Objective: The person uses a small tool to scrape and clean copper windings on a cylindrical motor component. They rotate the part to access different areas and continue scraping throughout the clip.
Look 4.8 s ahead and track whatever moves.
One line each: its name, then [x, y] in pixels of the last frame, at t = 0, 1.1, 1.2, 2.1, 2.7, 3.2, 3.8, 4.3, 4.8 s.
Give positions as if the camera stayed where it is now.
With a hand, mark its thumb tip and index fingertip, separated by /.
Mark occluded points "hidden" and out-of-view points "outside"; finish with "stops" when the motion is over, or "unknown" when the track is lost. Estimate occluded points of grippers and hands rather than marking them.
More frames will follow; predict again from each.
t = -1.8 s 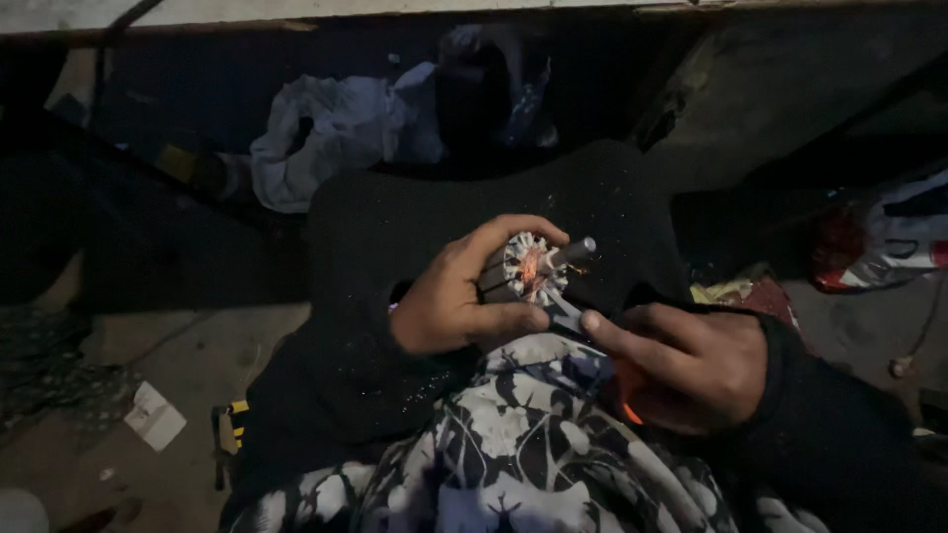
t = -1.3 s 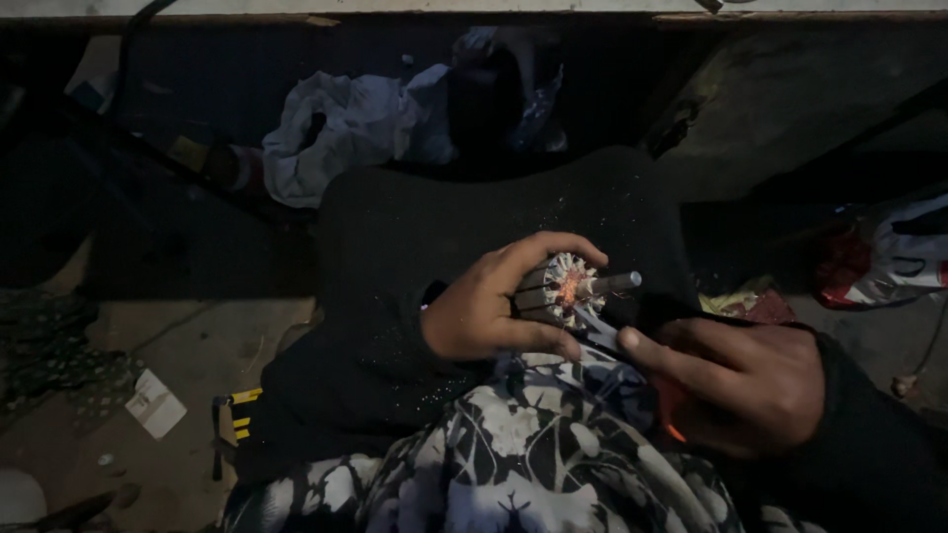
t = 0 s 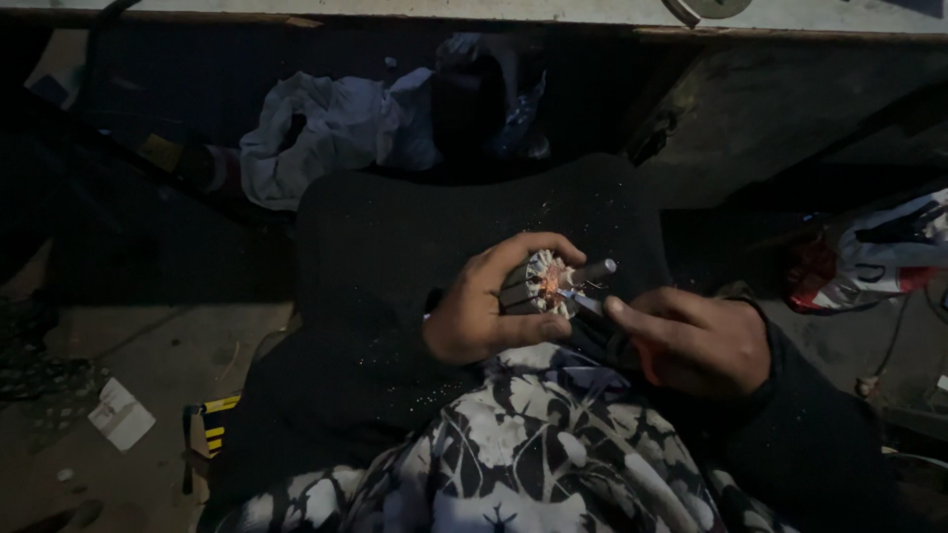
motor armature with copper windings: [536, 286] [533, 298] [534, 297] [541, 250] [556, 252] [543, 257] [531, 264] [522, 272] [519, 271]
orange-handled scissors: [628, 333] [619, 354] [612, 346] [673, 308] [626, 326] [653, 351] [640, 354] stops
left hand: [566, 331]/[575, 253] [561, 356]/[581, 277] [569, 348]/[580, 271] [543, 284]/[550, 191] [574, 299]/[566, 207] [583, 307]/[572, 215] [570, 297]/[553, 224] [574, 290]/[541, 227] [571, 291]/[536, 229]
right hand: [648, 351]/[614, 299] [622, 386]/[597, 328] [620, 365]/[595, 320] [686, 346]/[654, 283] [638, 369]/[616, 297] [686, 414]/[642, 310] [692, 375]/[609, 307] [683, 347]/[617, 390] [644, 330]/[648, 413]

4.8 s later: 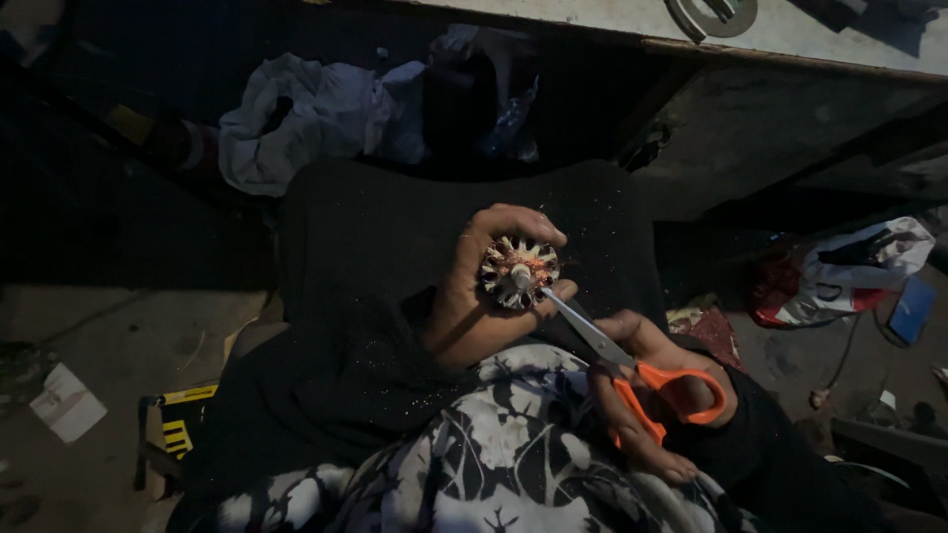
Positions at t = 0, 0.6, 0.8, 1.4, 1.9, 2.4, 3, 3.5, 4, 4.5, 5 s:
motor armature with copper windings: [518, 272] [523, 276] [520, 276] [463, 281] [507, 277] [534, 279] [521, 269] [507, 262] [536, 240] [529, 229] [542, 254]
orange-handled scissors: [628, 369] [629, 369] [626, 371] [595, 351] [631, 347] [640, 342] [617, 326] [554, 310] [554, 307] [571, 296] [621, 316]
left hand: [567, 297]/[541, 231] [572, 295]/[547, 229] [569, 297]/[543, 233] [501, 310]/[496, 231] [546, 310]/[540, 249] [569, 316]/[568, 253] [554, 303]/[553, 245] [545, 302]/[533, 237] [571, 267]/[555, 217] [571, 261]/[550, 212] [583, 303]/[572, 217]
right hand: [631, 341]/[631, 423] [604, 331]/[635, 434] [703, 383]/[600, 326] [596, 393]/[605, 317] [616, 387]/[621, 309] [619, 390]/[631, 304] [596, 361]/[607, 288] [533, 344]/[550, 273] [563, 339]/[573, 283] [549, 346]/[586, 254] [608, 355]/[606, 276]

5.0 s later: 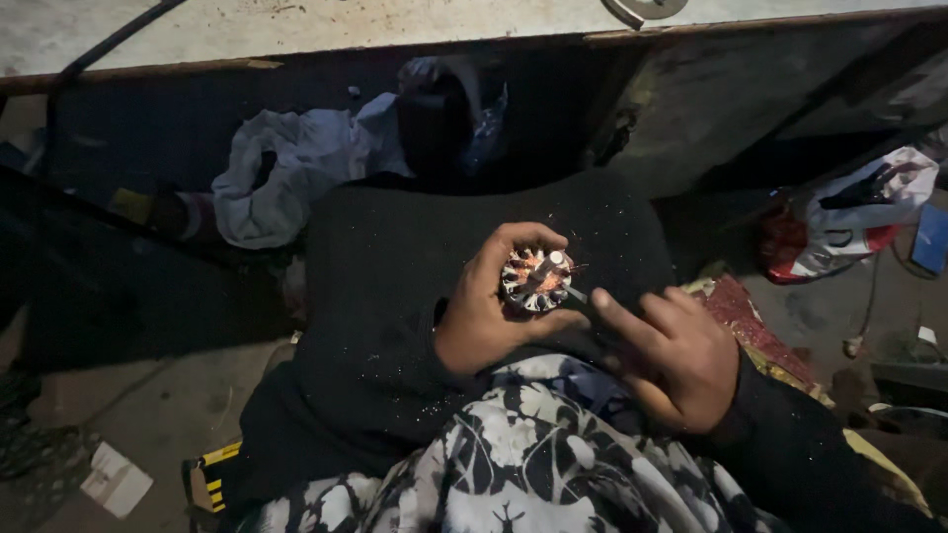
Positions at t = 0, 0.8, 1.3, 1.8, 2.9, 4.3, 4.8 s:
left hand: [583, 320]/[558, 239] [572, 302]/[556, 235] [572, 303]/[555, 238] [567, 305]/[554, 245] [568, 300]/[552, 239] [575, 316]/[566, 213] [564, 312]/[559, 257]
right hand: [620, 364]/[603, 288] [640, 361]/[603, 290] [646, 366]/[604, 294] [641, 370]/[602, 298] [653, 372]/[602, 292] [646, 361]/[607, 287] [645, 373]/[596, 292]

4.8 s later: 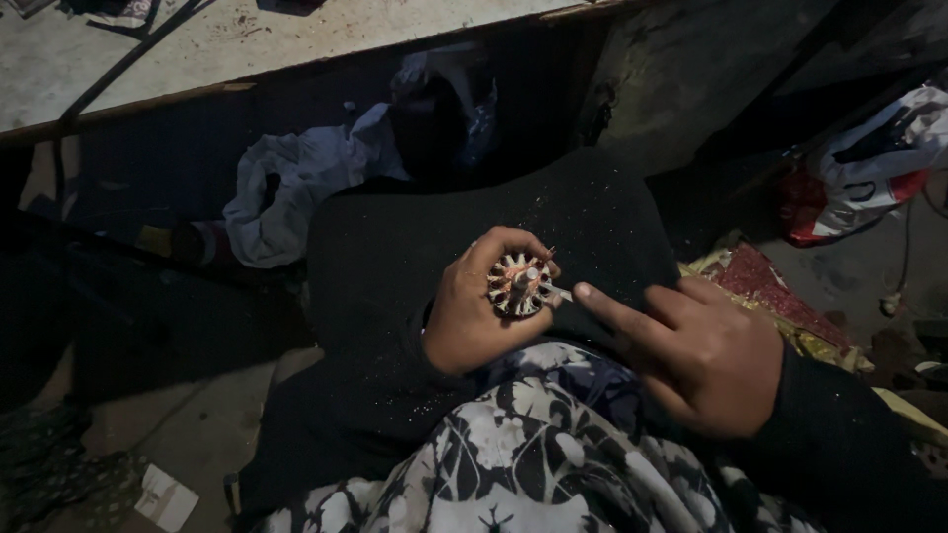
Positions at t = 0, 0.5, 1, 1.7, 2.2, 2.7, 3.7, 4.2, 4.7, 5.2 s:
motor armature with copper windings: [520, 286] [512, 280] [523, 296] [513, 280] [516, 281] [514, 280] [506, 279] [500, 281] [503, 274] [517, 285]
orange-handled scissors: [616, 317] [608, 308] [618, 318] [598, 312] [615, 314] [607, 314] [600, 309] [583, 311] [582, 305] [607, 308]
left hand: [550, 305]/[538, 251] [546, 297]/[533, 242] [547, 319]/[548, 265] [546, 305]/[537, 253] [551, 307]/[544, 255] [544, 292]/[529, 240] [539, 291]/[523, 243] [533, 296]/[519, 244] [539, 291]/[521, 244] [555, 331]/[548, 233]
right hand: [639, 357]/[578, 282] [619, 343]/[574, 275] [657, 362]/[586, 292] [615, 359]/[574, 280] [648, 361]/[586, 282] [626, 356]/[575, 279] [621, 351]/[572, 281] [588, 352]/[553, 281] [585, 343]/[554, 277] [616, 343]/[574, 279]

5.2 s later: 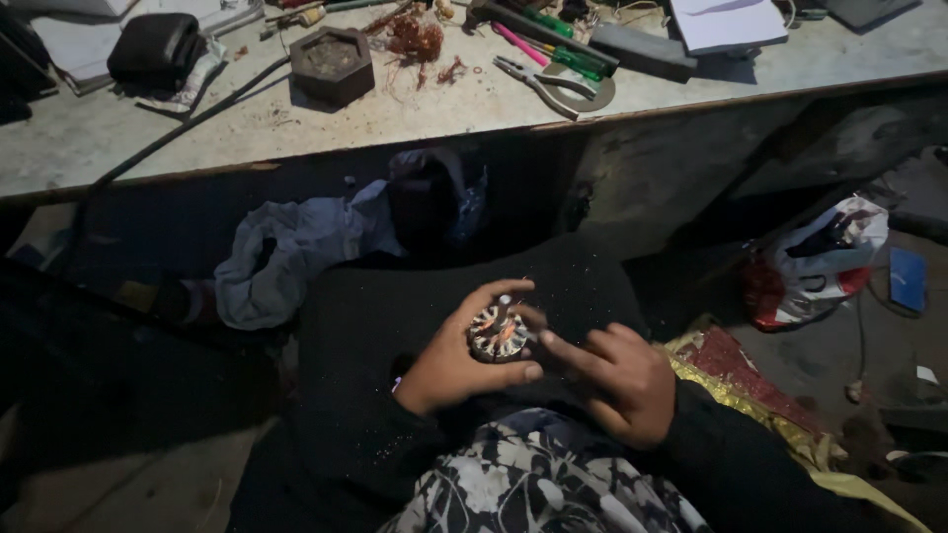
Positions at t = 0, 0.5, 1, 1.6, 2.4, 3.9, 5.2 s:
motor armature with copper windings: [499, 333] outside [390, 125] [459, 290] [516, 305] [514, 311] [519, 322]
orange-handled scissors: [581, 360] [609, 340] [583, 352] [596, 345] [628, 386] [591, 363] [587, 367]
left hand: [531, 376]/[528, 289] [428, 40]/outside [532, 93]/[536, 8] [496, 325]/[504, 250] [541, 339]/[562, 266] [546, 351]/[554, 269] [554, 355]/[544, 299]
right hand: [590, 393]/[551, 332] [624, 383]/[588, 306] [601, 401]/[562, 321] [594, 408]/[580, 303] [630, 443]/[597, 351] [594, 408]/[566, 327] [585, 406]/[570, 329]

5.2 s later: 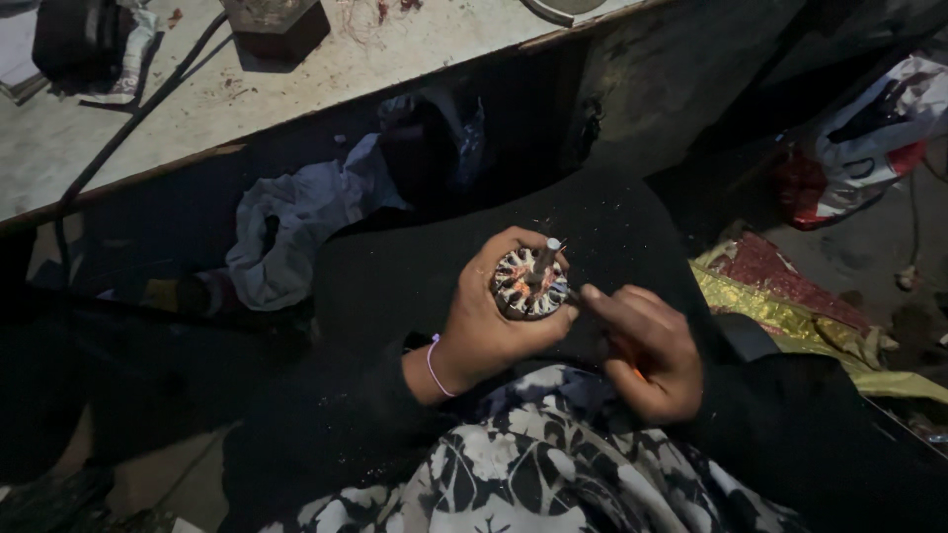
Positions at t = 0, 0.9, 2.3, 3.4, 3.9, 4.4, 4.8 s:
motor armature with copper windings: [530, 284] [533, 287] [498, 290] [506, 299] [500, 293] [535, 275] [535, 282]
orange-handled scissors: [610, 321] [624, 324] [607, 326] [618, 342] [604, 328] [640, 319] [634, 323]
left hand: [572, 316]/[555, 256] [565, 336]/[570, 279] [535, 319]/[528, 265] [548, 340]/[544, 289] [549, 332]/[535, 272] [578, 324]/[569, 255] [576, 329]/[576, 270]
right hand: [612, 361]/[587, 285] [635, 362]/[592, 303] [631, 362]/[575, 302] [626, 380]/[571, 306] [622, 358]/[571, 306] [648, 363]/[600, 292] [649, 350]/[592, 298]

